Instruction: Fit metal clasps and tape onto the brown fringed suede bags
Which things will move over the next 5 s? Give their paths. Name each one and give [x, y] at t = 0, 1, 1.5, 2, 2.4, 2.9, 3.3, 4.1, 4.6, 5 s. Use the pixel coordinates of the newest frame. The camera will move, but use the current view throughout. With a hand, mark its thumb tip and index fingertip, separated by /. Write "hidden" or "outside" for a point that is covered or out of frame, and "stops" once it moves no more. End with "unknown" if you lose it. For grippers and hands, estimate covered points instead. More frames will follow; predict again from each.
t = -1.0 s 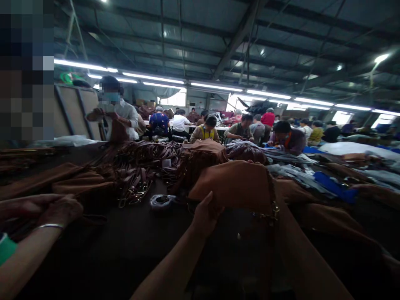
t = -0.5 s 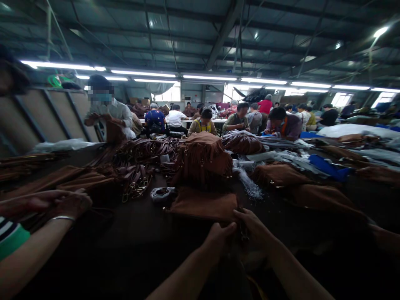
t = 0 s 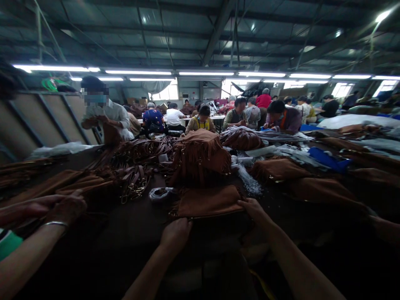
brown fringed suede bag: [208, 202] [205, 203] [202, 203] [202, 205] [201, 207] stops
left hand: [193, 223]/[190, 228] [219, 202]/[216, 201] [219, 214]/[221, 208] [216, 202]/[218, 206] [218, 210]/[217, 206] [216, 215]/[218, 213] stops
right hand: [235, 201]/[237, 205] [224, 219]/[227, 229] [225, 212]/[224, 206] [222, 217]/[221, 205] [222, 217]/[219, 205] unknown

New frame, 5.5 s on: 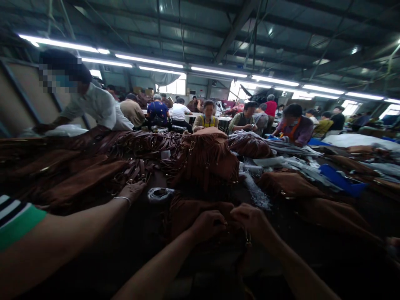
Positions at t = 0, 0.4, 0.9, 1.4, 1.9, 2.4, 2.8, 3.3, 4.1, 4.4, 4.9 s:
brown fringed suede bag: [200, 218] [203, 218] [201, 218] [200, 221] [205, 223] [208, 223] [209, 221] [207, 221] [205, 222] [209, 220] [208, 219]
white tape-like coil: [160, 195] [160, 195] [160, 195] [163, 194] [189, 198] [201, 225] [189, 220] stops
left hand: [226, 229]/[227, 227] [227, 229]/[228, 226] [222, 217]/[223, 216] [167, 197]/[167, 185] [184, 213]/[181, 192] [221, 205]/[219, 200] [226, 207]/[226, 205] [227, 213]/[228, 211] [225, 207]/[223, 210] [226, 198]/[227, 202] [236, 209]/[234, 210]
right hand: [236, 210]/[231, 210] [229, 226]/[228, 225] [222, 219]/[222, 216] [223, 216]/[221, 215] [224, 216]/[222, 215] [225, 216]/[222, 216] [227, 213]/[224, 213] [228, 212]/[223, 213] [235, 214]/[235, 213] [251, 209]/[250, 205] [242, 208]/[241, 203]

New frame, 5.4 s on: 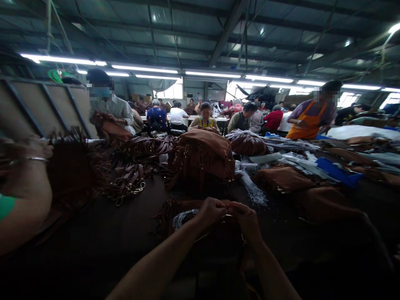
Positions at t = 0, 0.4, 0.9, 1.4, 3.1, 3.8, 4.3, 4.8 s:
brown fringed suede bag: [203, 220] [203, 219] [201, 219] [205, 219] [206, 213] [209, 214] [204, 218] [209, 220]
white tape-like coil: [184, 219] [184, 219] [184, 219] [189, 223] [200, 233] hidden hidden hidden
left hand: [229, 210]/[227, 216] [228, 211]/[226, 216] [227, 212]/[226, 215] [188, 223]/[189, 212] [194, 230]/[198, 213] [188, 210]/[190, 210] [172, 238]/[170, 233] [170, 265]/[173, 271]
right hand: [229, 209]/[227, 204] [229, 210]/[226, 206] [229, 211]/[226, 205] [227, 211]/[227, 202] [211, 219]/[209, 222] [209, 243]/[203, 240] unknown

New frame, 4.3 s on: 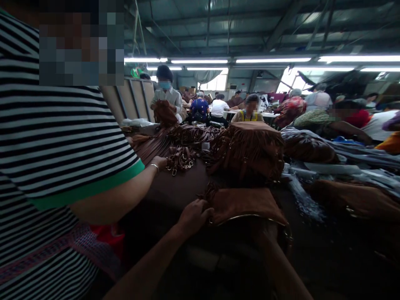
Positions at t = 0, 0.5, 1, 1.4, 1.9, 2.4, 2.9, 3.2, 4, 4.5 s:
brown fringed suede bag: [244, 207] [247, 210] [243, 207] [241, 209] [235, 211] [233, 209] [234, 212] [234, 210] [374, 188] [374, 195]
left hand: [216, 211]/[213, 207] [213, 230]/[213, 235] [206, 210]/[205, 214] [206, 215]/[204, 218] [203, 207]/[201, 207] [214, 202]/[206, 201] [215, 202]/[207, 202] [213, 201]/[207, 199] [345, 169]/[337, 163] [250, 128]/[246, 128]

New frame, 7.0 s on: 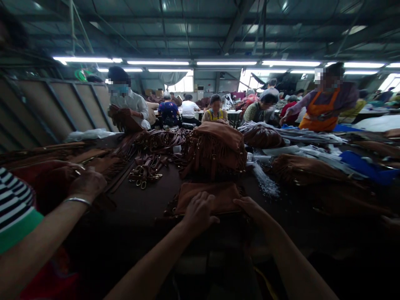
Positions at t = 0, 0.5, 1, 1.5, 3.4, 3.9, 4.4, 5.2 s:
brown fringed suede bag: [208, 199] [209, 200] [209, 198] [209, 201] [201, 202] stops
left hand: [212, 218]/[210, 204] [221, 196]/[222, 193] [220, 197]/[221, 196] [222, 211]/[222, 203] [218, 205]/[218, 204] [219, 205]/[218, 205] [219, 205]/[218, 205] [218, 205]/[221, 202]
right hand: [232, 199]/[236, 208] [226, 215]/[228, 220] [224, 211]/[224, 201] [225, 213]/[226, 202] [254, 177]/[253, 178] [264, 208]/[260, 210] [250, 188]/[250, 189] [224, 206]/[224, 211]

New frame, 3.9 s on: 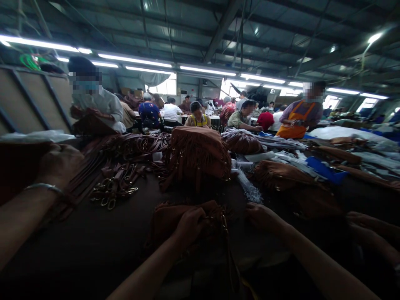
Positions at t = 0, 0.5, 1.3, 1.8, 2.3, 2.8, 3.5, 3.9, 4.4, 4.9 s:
white tape-like coil: hidden hidden hidden hidden hidden hidden [123, 156] [132, 152] [134, 148] hidden
left hand: [206, 221]/[205, 221] [206, 222]/[205, 221] [205, 221]/[208, 217] [207, 217]/[207, 217] [200, 210]/[199, 213] [200, 209]/[199, 212] [163, 172]/[164, 174] [139, 150]/[132, 154] [141, 155]/[133, 157] [191, 196]/[186, 202]
right hand: [251, 218]/[247, 221] [237, 197]/[236, 198] [211, 222]/[211, 227] [209, 221]/[209, 222] [204, 215]/[202, 215] [204, 213]/[203, 214] [205, 215]/[205, 212] [206, 212]/[203, 200] unknown

